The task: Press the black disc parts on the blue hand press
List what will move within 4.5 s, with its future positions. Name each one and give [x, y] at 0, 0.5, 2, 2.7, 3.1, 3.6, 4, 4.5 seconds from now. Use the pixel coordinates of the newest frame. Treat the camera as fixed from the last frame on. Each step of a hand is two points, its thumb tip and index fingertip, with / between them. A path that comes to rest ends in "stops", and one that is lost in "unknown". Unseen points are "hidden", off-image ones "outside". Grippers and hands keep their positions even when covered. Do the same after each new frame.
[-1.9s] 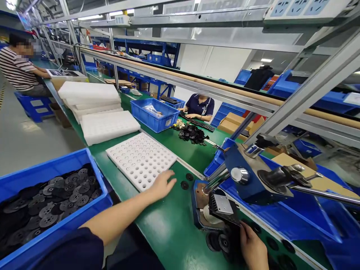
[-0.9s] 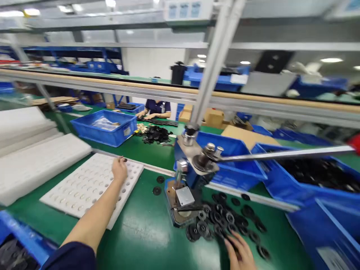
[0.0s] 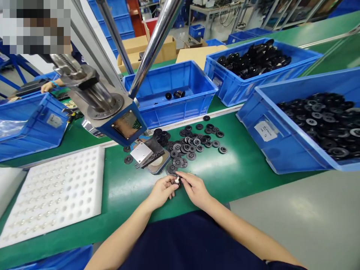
black plastic disc: [178, 178] [174, 178] [166, 185] [165, 189] [164, 190] [165, 189] [164, 189] [133, 151]
small metal pin: [177, 181] [175, 177] [166, 185] [167, 190] [166, 190] [155, 178] [143, 167] [124, 148]
small black hub disc: hidden hidden [178, 181] [167, 190] [166, 191] [166, 190] [166, 188] hidden
left hand: [180, 185]/[179, 182] [177, 184]/[176, 181] [168, 188]/[171, 185] [168, 188]/[173, 187] [167, 189]/[172, 187] [166, 189]/[171, 187] [164, 196]/[159, 190] [135, 148]/[130, 144]
right hand: [183, 179]/[174, 172] [196, 170]/[196, 154] [175, 186]/[176, 175] [164, 196]/[162, 185] [163, 195]/[161, 186] [163, 194]/[162, 184] [175, 188]/[172, 175] [179, 150]/[178, 141]

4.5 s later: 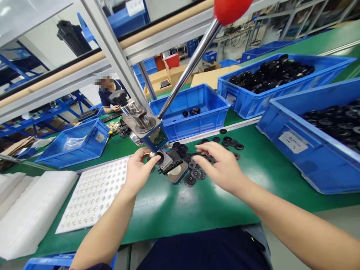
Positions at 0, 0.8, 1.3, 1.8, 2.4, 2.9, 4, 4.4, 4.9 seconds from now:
steel press lever with red knob: [194, 60] [194, 60] [202, 58] [228, 112] [215, 134] [207, 138] [202, 141] [197, 142] [193, 67]
black plastic disc: [158, 157] [165, 154] [165, 156] [164, 157] [165, 157] [164, 157] [163, 157] [162, 157] [166, 185]
small metal pin: [152, 154] [162, 151] [162, 152] hidden hidden hidden hidden hidden [167, 185]
left hand: [160, 155]/[156, 152] [168, 155]/[168, 151] [168, 155]/[169, 153] [168, 155]/[169, 155] [168, 155]/[170, 153] [169, 155]/[169, 154] [170, 155]/[167, 153] [170, 155]/[166, 151] [161, 182]/[165, 183]
right hand: [195, 156]/[194, 149] [167, 170]/[170, 148] unknown

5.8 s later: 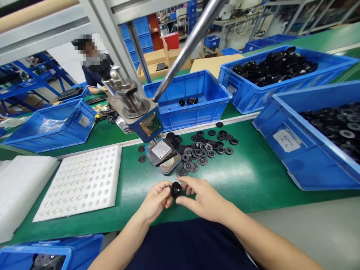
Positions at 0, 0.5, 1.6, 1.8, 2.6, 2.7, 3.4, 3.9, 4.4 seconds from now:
black plastic disc: [176, 190] [207, 152] hidden hidden hidden hidden hidden hidden hidden
small black hub disc: [178, 190] [209, 147] hidden hidden hidden hidden hidden hidden hidden
black plastic disc: hidden hidden hidden hidden [205, 150] [214, 149] [190, 186] [186, 188] [181, 186]
small metal pin: hidden hidden hidden hidden hidden hidden [175, 194] [184, 194] [181, 191]
left hand: [172, 187]/[175, 188] [161, 193]/[162, 191] [83, 179]/[84, 181] stops
right hand: [179, 197]/[175, 185] [210, 149]/[204, 150] [194, 162]/[195, 153] [197, 161]/[196, 153] [206, 150]/[201, 150] [217, 147]/[211, 145] [188, 187]/[184, 185] [188, 190]/[180, 185] [192, 199]/[179, 183]

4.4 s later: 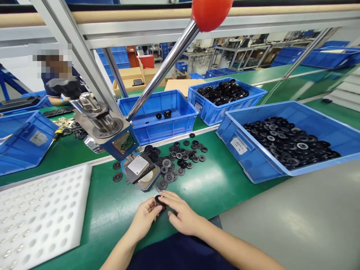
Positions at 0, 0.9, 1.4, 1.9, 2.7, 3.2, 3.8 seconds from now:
black plastic disc: [160, 200] [156, 202] [158, 202] [159, 204] [157, 203] [156, 208] [156, 209]
small black hub disc: hidden [175, 195] [174, 194] [172, 194] [170, 194] [158, 208] [158, 210]
left hand: [165, 204]/[162, 205] [160, 205]/[159, 207] [159, 204]/[160, 209] [159, 206]/[161, 211] [158, 205]/[159, 210] [156, 208]/[162, 203] [155, 209]/[163, 206]
right hand: [172, 212]/[158, 197] [173, 200]/[173, 187] [163, 217]/[161, 194] [164, 215]/[160, 200] [166, 200]/[167, 190] [155, 214]/[155, 202] [156, 214]/[154, 203]

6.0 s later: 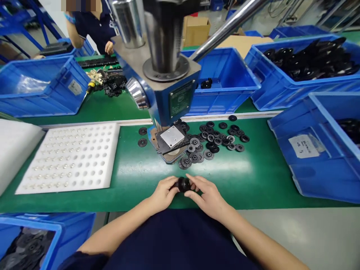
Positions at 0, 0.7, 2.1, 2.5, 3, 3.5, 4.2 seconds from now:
steel press lever with red knob: [231, 26] [231, 26] [333, 73] [279, 109] [259, 120] [234, 121] [220, 118]
black plastic disc: [182, 184] [163, 139] [168, 135] [167, 134] [167, 135] [166, 135] [168, 130]
left hand: [179, 186]/[182, 187] [168, 137]/[162, 131] [173, 131]/[176, 127] [174, 131]/[176, 131] [175, 131]/[174, 129] [174, 130]/[173, 127] [174, 130]/[172, 126]
right hand: [186, 190]/[183, 175] [220, 161]/[214, 156] unknown

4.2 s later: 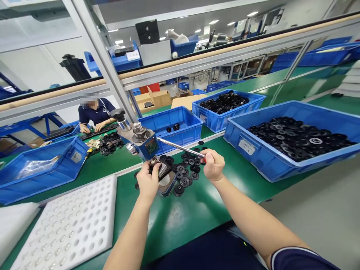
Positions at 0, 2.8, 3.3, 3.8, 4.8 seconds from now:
steel press lever with red knob: [181, 148] hidden hidden [193, 87] [193, 87]
black plastic disc: [154, 164] [159, 165] [158, 166] [172, 177] [184, 181]
small metal pin: hidden hidden hidden [169, 179] [185, 181]
small black hub disc: hidden hidden hidden [174, 175] [185, 181]
left hand: [157, 163]/[156, 161] [164, 163]/[159, 166] [166, 164]/[157, 165] [165, 172]/[170, 173] [183, 176]/[186, 182]

